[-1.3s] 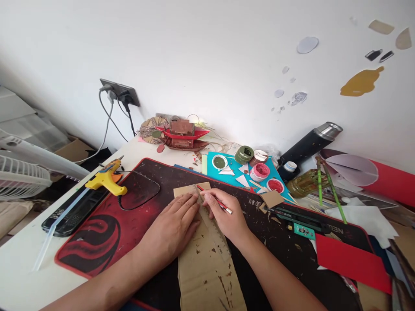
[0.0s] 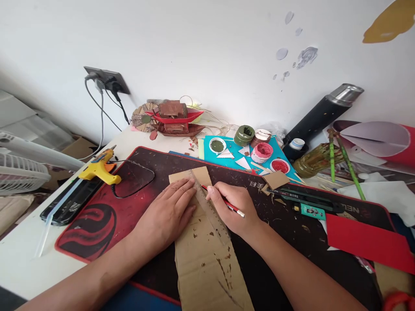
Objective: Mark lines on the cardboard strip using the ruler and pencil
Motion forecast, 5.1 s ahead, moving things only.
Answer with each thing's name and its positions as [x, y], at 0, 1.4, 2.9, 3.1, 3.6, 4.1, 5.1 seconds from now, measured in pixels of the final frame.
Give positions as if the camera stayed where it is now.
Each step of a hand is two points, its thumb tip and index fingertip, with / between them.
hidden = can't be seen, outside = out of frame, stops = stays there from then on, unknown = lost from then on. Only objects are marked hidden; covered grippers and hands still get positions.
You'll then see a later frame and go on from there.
clear plastic ruler: [209, 209] [199, 210] [194, 200] stops
red striped pencil: [224, 201] [238, 186] [238, 183] [238, 183] [237, 182] stops
left hand: [195, 205]/[198, 189] [193, 210]/[202, 195] [195, 198]/[207, 176] stops
right hand: [208, 187]/[209, 204] [228, 168]/[220, 183] [229, 164]/[220, 181] [229, 164]/[220, 180] [228, 164]/[220, 180] [228, 164]/[220, 180] [225, 166]/[218, 179]

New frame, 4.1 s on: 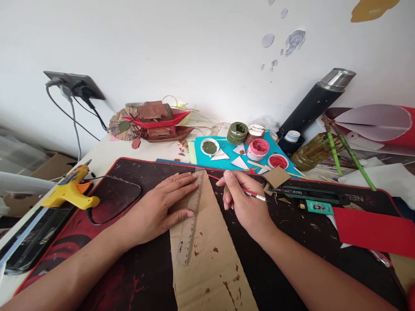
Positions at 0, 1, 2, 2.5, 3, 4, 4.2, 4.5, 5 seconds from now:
red striped pencil: [237, 187] [234, 187] [229, 188] [229, 188] [230, 188] [229, 188] [228, 189] [230, 190] [231, 196]
right hand: [225, 169]/[218, 187] [221, 171]/[215, 186] [216, 174]/[210, 186] [215, 175]/[210, 187] [216, 176]/[211, 189] [216, 176]/[211, 187] [215, 176]/[210, 189] [216, 176]/[212, 190] [216, 178]/[213, 198]

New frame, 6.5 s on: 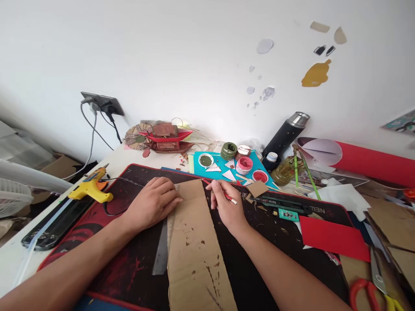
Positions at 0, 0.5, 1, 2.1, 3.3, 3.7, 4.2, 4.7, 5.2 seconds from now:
brown cardboard strip: [194, 243] [194, 243] [194, 243] [194, 243] [194, 243] [194, 243] [202, 245] [215, 238] [215, 235]
clear plastic ruler: [165, 232] [157, 236] [157, 236] [157, 236] [164, 217] [180, 232] [201, 246] [221, 234] [227, 228]
red striped pencil: [220, 191] [219, 192] [220, 193] [224, 195] [219, 198] [220, 196] [216, 197] [229, 199] [255, 210]
left hand: [180, 198]/[179, 200] [170, 186]/[170, 192] [175, 192]/[171, 192] [177, 194]/[177, 180] [155, 268]/[172, 243] [177, 288]/[191, 255] outside/[217, 276] [251, 302]/[240, 252] [264, 291]/[246, 242]
right hand: [213, 179]/[207, 191] [209, 181]/[206, 192] [213, 179]/[208, 192] [216, 180]/[210, 192] [210, 187]/[206, 197] [211, 188]/[207, 192] [207, 192]/[203, 194] [220, 192]/[214, 196] [252, 198]/[237, 202]

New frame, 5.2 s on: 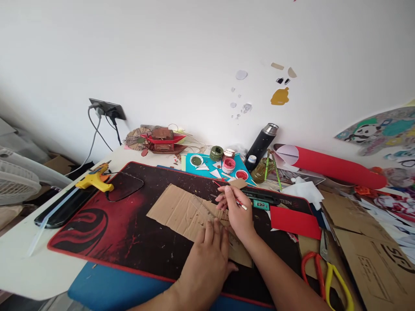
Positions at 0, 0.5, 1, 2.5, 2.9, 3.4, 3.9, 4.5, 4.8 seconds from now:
clear plastic ruler: [211, 217] [208, 227] [203, 227] stops
left hand: [238, 265]/[226, 226] [218, 265]/[216, 233] [194, 245]/[195, 223] [194, 249]/[194, 221] stops

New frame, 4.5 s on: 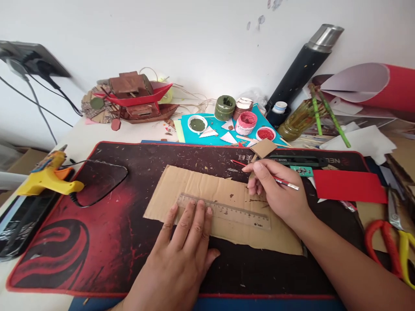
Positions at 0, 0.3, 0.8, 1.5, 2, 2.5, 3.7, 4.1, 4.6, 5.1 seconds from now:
red striped pencil: [265, 175] [266, 175] [276, 178] [275, 188] [272, 189] stops
left hand: [220, 249]/[213, 211] [218, 250]/[214, 212] [218, 249]/[214, 210] [214, 245]/[214, 210] [212, 243]/[213, 210] [218, 249]/[213, 211] [220, 249]/[213, 210] [217, 247]/[214, 210] [219, 248]/[214, 210] [212, 245]/[213, 210]
right hand: [253, 161]/[243, 174] [254, 162]/[244, 173] [264, 159]/[253, 181] [265, 163]/[260, 198] [258, 164]/[257, 200] stops

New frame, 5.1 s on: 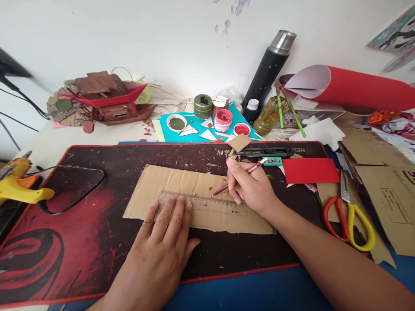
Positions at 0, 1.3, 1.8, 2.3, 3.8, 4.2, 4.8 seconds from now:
clear plastic ruler: [202, 204] [203, 204] [204, 204] [203, 204] [216, 233] stops
red striped pencil: [240, 177] [243, 172] [243, 171] [244, 171] [248, 166] stops
left hand: [193, 235]/[193, 203] [196, 235]/[193, 203] [194, 235]/[193, 203] [190, 231]/[193, 203] [199, 244]/[208, 232] [200, 242]/[211, 230] [201, 241]/[211, 233]
right hand: [225, 155]/[230, 188] [234, 149]/[232, 178] [234, 151]/[230, 179] [235, 149]/[230, 177] [241, 145]/[232, 172] stops

